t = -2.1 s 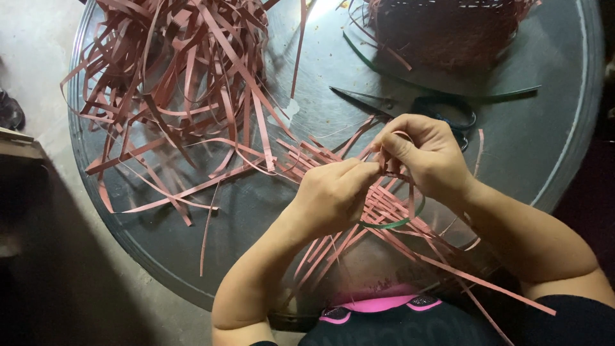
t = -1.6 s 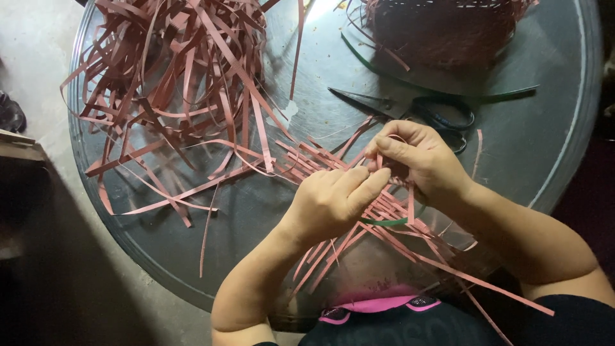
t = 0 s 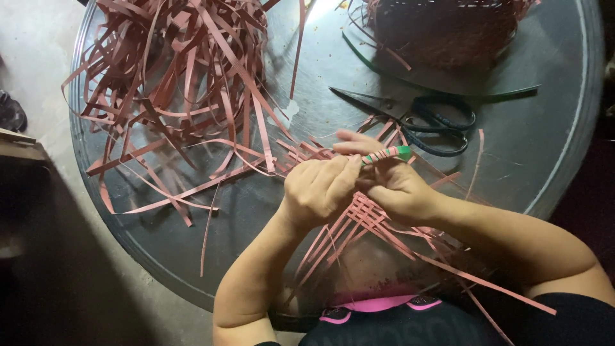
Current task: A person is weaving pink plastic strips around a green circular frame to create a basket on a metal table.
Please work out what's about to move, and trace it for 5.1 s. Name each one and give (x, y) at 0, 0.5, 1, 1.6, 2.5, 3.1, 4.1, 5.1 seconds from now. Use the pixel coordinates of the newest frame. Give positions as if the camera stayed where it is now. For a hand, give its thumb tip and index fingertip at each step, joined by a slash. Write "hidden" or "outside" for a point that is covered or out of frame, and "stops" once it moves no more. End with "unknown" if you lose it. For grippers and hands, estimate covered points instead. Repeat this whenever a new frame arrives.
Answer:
green plastic ring: (377, 161) (373, 157) (365, 179) (367, 198) (372, 198) (391, 201) (351, 152) (383, 149)
pink wrapping strip: (381, 155) (373, 139) (365, 155) (373, 176) (377, 173) (397, 161) (345, 131) (378, 148)
left hand: (355, 173)/(361, 162) (343, 160)/(352, 147) (340, 173)/(347, 166) (352, 190)/(359, 186) (358, 178)/(367, 173) (372, 193)/(390, 184) (325, 144)/(323, 136) (358, 159)/(358, 151)
right hand: (356, 186)/(339, 139) (360, 171)/(353, 167) (367, 174)/(364, 172) (375, 168)/(377, 171) (380, 155)/(377, 158) (379, 168)/(379, 177) (386, 160)/(384, 149) (365, 169)/(358, 175)

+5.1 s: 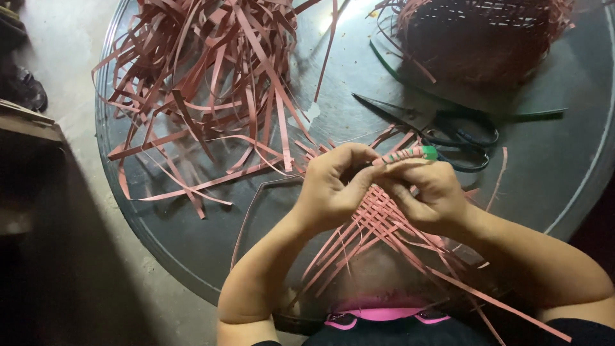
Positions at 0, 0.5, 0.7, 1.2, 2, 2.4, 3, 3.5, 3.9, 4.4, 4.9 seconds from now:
green plastic ring: (404, 159) (413, 168) (410, 168) (362, 118) (403, 154) (418, 158) (410, 153) (387, 133) (392, 137) (402, 151) (389, 142)
pink wrapping strip: (399, 157) (406, 171) (404, 173) (362, 162) (369, 185) (394, 188) (408, 183) (407, 145) (405, 165) (414, 166) (397, 171)
left hand: (378, 166)/(379, 158) (389, 187)/(392, 183) (389, 191)/(390, 183) (367, 160)/(360, 155) (389, 197)/(387, 191) (398, 199)/(401, 196) (393, 194)/(393, 191) (379, 172)/(379, 167) (397, 170)/(394, 174) (412, 192)/(409, 188) (389, 176)/(385, 168)
right hand: (383, 177)/(376, 182) (398, 194)/(399, 199) (396, 192)/(394, 196) (394, 206)/(388, 198) (377, 175)/(369, 175) (419, 161)/(428, 148) (415, 161)/(435, 134) (412, 163)/(409, 141) (406, 168)/(403, 162) (412, 163)/(411, 156) (420, 168)/(405, 165)

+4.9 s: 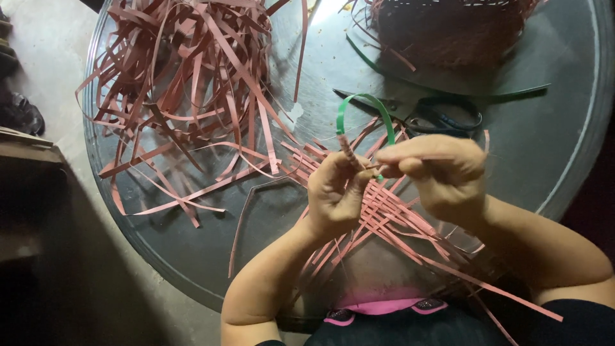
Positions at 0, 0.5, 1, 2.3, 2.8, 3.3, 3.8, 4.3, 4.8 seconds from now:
green plastic ring: (365, 136) (412, 149) (395, 190) (372, 178) (372, 184) (350, 160) (357, 159) (377, 171) (375, 175)
pink wrapping strip: (375, 165) (394, 168) (403, 190) (404, 195) (394, 196) (394, 195) (377, 201) (378, 197) (364, 197)
left hand: (369, 170)/(365, 163) (395, 188)/(405, 166) (400, 207)/(398, 190) (396, 203)/(379, 208) (397, 212)/(379, 217) (367, 180)/(359, 201) (366, 189)/(373, 186) (362, 190)/(371, 188) (370, 202)/(362, 199)
right hand: (394, 161)/(381, 159) (422, 182)/(395, 182) (404, 183)/(389, 184) (395, 203)/(384, 194) (385, 177)/(379, 175) (392, 222)/(394, 201) (378, 237)/(385, 236) (390, 221)/(397, 224) (372, 218)/(375, 220)

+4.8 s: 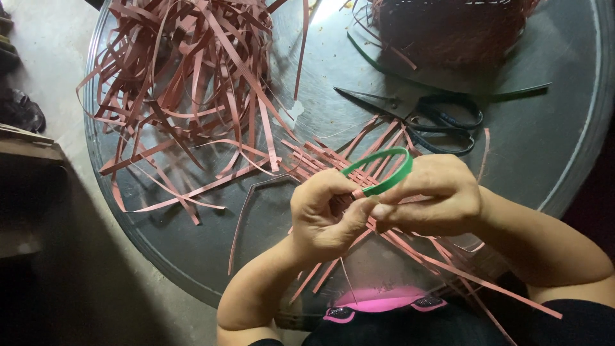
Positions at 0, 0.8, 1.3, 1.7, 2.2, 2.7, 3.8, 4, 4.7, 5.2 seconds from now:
green plastic ring: (375, 173) (353, 165) (369, 159) (384, 165) (385, 166) (371, 158) (353, 159) (360, 162) (361, 170) (366, 177)
pink wrapping strip: (363, 195) (372, 180) (371, 162) (380, 169) (378, 167) (374, 174) (376, 184) (381, 189) (383, 197) (387, 199)
left hand: (370, 200)/(361, 197) (372, 185)/(364, 194) (379, 186)/(376, 191) (391, 195)/(393, 195) (393, 194)/(390, 194) (388, 189)/(379, 193) (366, 188)/(364, 196) (375, 187)/(370, 198) (374, 201)/(373, 199) (377, 210)/(375, 212)
right hand: (371, 217)/(375, 219) (395, 180)/(393, 167) (378, 163)/(373, 153) (386, 169)/(385, 170) (383, 175)/(371, 169) (389, 176)/(368, 170) (414, 195)/(400, 197) (424, 189)/(410, 201) (419, 201)/(404, 213) (424, 194)/(409, 204)

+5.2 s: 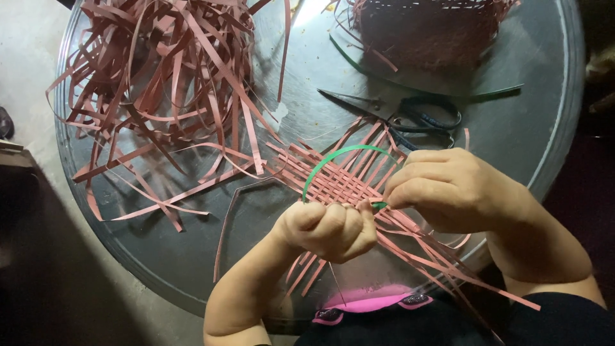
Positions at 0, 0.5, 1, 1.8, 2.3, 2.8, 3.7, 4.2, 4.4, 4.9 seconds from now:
green plastic ring: (352, 180) (356, 176) (353, 172) (352, 176) (356, 169) (356, 169) (342, 158) (350, 169) (352, 173) (341, 158)
pink wrapping strip: (373, 201) (377, 200) (371, 195) (368, 197) (374, 195) (373, 195) (368, 179) (373, 183) (400, 196) (362, 167)
left hand: (364, 212)/(361, 214) (371, 206)/(366, 208) (371, 200)/(364, 202) (360, 197)/(356, 209) (368, 191)/(364, 198) (371, 193)/(362, 202) (361, 185)/(362, 183) (369, 191)/(362, 202) (369, 201)/(368, 207) (359, 193)/(356, 192)
right hand: (409, 195)/(394, 205) (411, 199)/(390, 205) (404, 183)/(384, 188) (406, 198)/(392, 203) (404, 190)/(394, 195) (398, 195)/(394, 191) (384, 188)/(385, 188) (393, 192)/(392, 187) (452, 208)/(427, 183) (374, 171)/(361, 154)

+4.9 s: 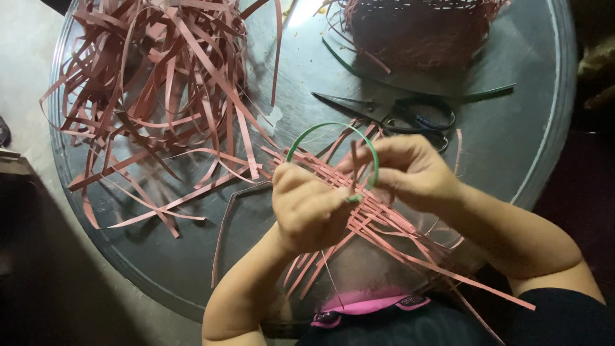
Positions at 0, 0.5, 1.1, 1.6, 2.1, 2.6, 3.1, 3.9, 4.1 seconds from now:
green plastic ring: (332, 161) (336, 193) (338, 176) (348, 160) (360, 161) (362, 159) (358, 154) (341, 158) (348, 159)
pink wrapping strip: (354, 170) (357, 208) (362, 207) (345, 187) (349, 182) (352, 179) (348, 177) (345, 187) (351, 187)
left hand: (352, 197)/(349, 196) (329, 211)/(344, 219) (356, 213)/(353, 212) (343, 192)/(337, 183) (341, 183)/(337, 178) (340, 179)/(337, 175) (342, 180)/(336, 172) (355, 198)/(347, 184) (361, 199)/(353, 187)
right hand: (366, 174)/(353, 157) (375, 202)/(372, 213) (360, 204)/(360, 199) (362, 184)/(360, 184) (363, 188)/(355, 192) (362, 184)/(358, 194) (362, 182)/(361, 193) (357, 189)/(350, 187) (359, 191)/(354, 190)

